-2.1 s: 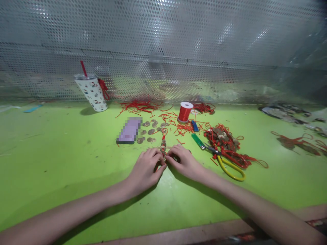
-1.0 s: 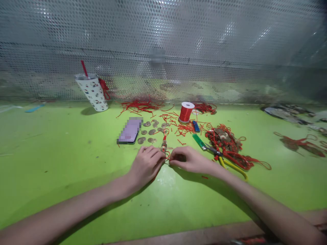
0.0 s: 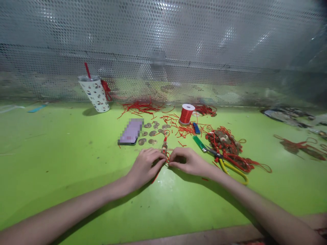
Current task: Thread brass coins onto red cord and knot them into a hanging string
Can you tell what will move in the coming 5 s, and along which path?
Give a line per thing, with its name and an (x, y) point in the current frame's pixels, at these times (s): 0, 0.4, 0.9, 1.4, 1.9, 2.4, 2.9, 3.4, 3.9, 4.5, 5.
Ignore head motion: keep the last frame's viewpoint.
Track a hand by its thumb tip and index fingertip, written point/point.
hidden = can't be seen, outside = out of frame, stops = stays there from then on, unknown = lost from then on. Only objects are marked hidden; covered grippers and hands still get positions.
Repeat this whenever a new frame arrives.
left hand: (165, 160)/(166, 162) (166, 159)/(167, 161) (167, 158)/(166, 161) (166, 159)/(166, 159) (167, 165)/(167, 164) (175, 173)/(171, 172) (172, 165)/(171, 153) (170, 166)/(168, 154) (167, 171)/(163, 166) (161, 155)/(162, 160) (161, 157)/(163, 156)
right hand: (169, 165)/(171, 166) (168, 166)/(170, 168) (167, 165)/(169, 167) (168, 160)/(167, 161) (169, 153)/(169, 155) (170, 150)/(170, 151) (173, 150)/(173, 152) (172, 149)/(173, 151) (171, 148)/(172, 150) (165, 163)/(163, 164) (164, 165)/(164, 167)

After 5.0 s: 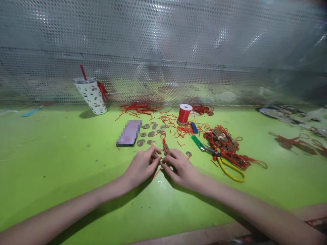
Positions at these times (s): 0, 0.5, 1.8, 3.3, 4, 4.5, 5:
left hand: (160, 157)/(163, 157) (163, 162)/(166, 160) (168, 165)/(163, 164) (164, 152)/(163, 153) (165, 153)/(164, 154) (166, 152)/(166, 161) (171, 152)/(166, 156)
right hand: (163, 165)/(163, 167) (168, 168)/(170, 168) (170, 164)/(169, 166) (169, 169)/(166, 171) (168, 154)/(170, 155) (168, 152)/(169, 154) (170, 155)/(170, 156)

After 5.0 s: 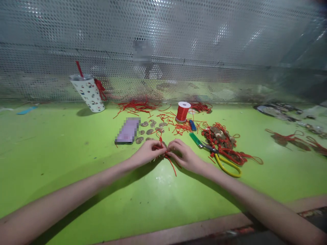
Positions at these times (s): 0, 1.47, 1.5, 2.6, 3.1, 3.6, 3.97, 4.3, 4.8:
left hand: (169, 149)/(165, 153) (167, 143)/(164, 153) (168, 143)/(165, 153) (167, 159)/(172, 159) (166, 158)/(170, 159) (167, 159)/(171, 157) (168, 158)/(172, 156) (165, 153)/(167, 151) (168, 149)/(162, 153)
right hand: (168, 152)/(168, 153) (171, 150)/(176, 159) (171, 150)/(176, 159) (167, 157)/(172, 164) (166, 156)/(173, 166) (165, 156)/(170, 164) stops

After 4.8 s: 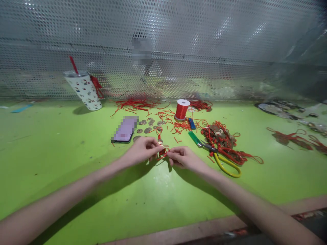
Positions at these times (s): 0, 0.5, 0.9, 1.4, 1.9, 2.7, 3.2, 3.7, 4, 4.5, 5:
left hand: (165, 149)/(160, 152) (166, 161)/(169, 159) (168, 161)/(168, 158) (166, 155)/(169, 153) (164, 154)/(166, 156) (164, 156)/(164, 158) (163, 158)/(166, 158) (162, 161)/(167, 162) (164, 159)/(166, 158) (162, 158)/(167, 156) (163, 155)/(166, 153)
right hand: (165, 153)/(170, 164) (164, 153)/(167, 160) (163, 152)/(167, 160) (164, 152)/(166, 160) (165, 153)/(164, 159) (168, 156)/(165, 156) (170, 153)/(170, 156) (167, 156)/(167, 159) (166, 157)/(166, 159) (172, 148)/(173, 152) (166, 154)/(170, 166)

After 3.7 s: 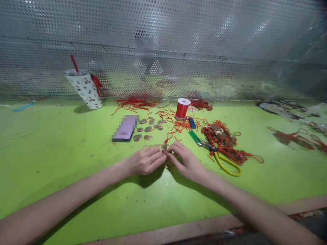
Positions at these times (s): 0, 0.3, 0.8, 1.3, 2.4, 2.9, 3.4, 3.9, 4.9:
left hand: (162, 160)/(167, 160) (164, 157)/(166, 156) (162, 156)/(167, 155) (163, 154)/(166, 152) (165, 155)/(167, 157) (165, 161)/(170, 160) (170, 154)/(166, 160) (169, 151)/(172, 154) (169, 152)/(171, 156)
right hand: (168, 154)/(167, 157) (166, 155)/(166, 158) (172, 147)/(173, 151) (166, 153)/(170, 165) (165, 149)/(164, 154) (163, 153)/(163, 155) (165, 149)/(163, 152) (164, 150)/(161, 156) (164, 159)/(162, 163)

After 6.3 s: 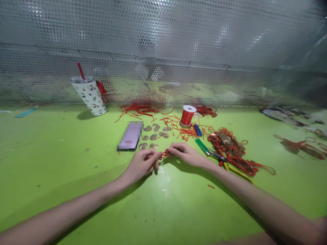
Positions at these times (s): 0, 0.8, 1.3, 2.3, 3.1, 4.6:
left hand: (163, 152)/(160, 163) (162, 152)/(159, 162) (160, 152)/(158, 162) (158, 149)/(155, 159) (159, 150)/(155, 161) (162, 155)/(159, 165)
right hand: (167, 149)/(170, 158) (170, 159)/(167, 154) (166, 159)/(165, 158) (169, 149)/(166, 151) (166, 160)/(164, 156) (169, 154)/(170, 155)

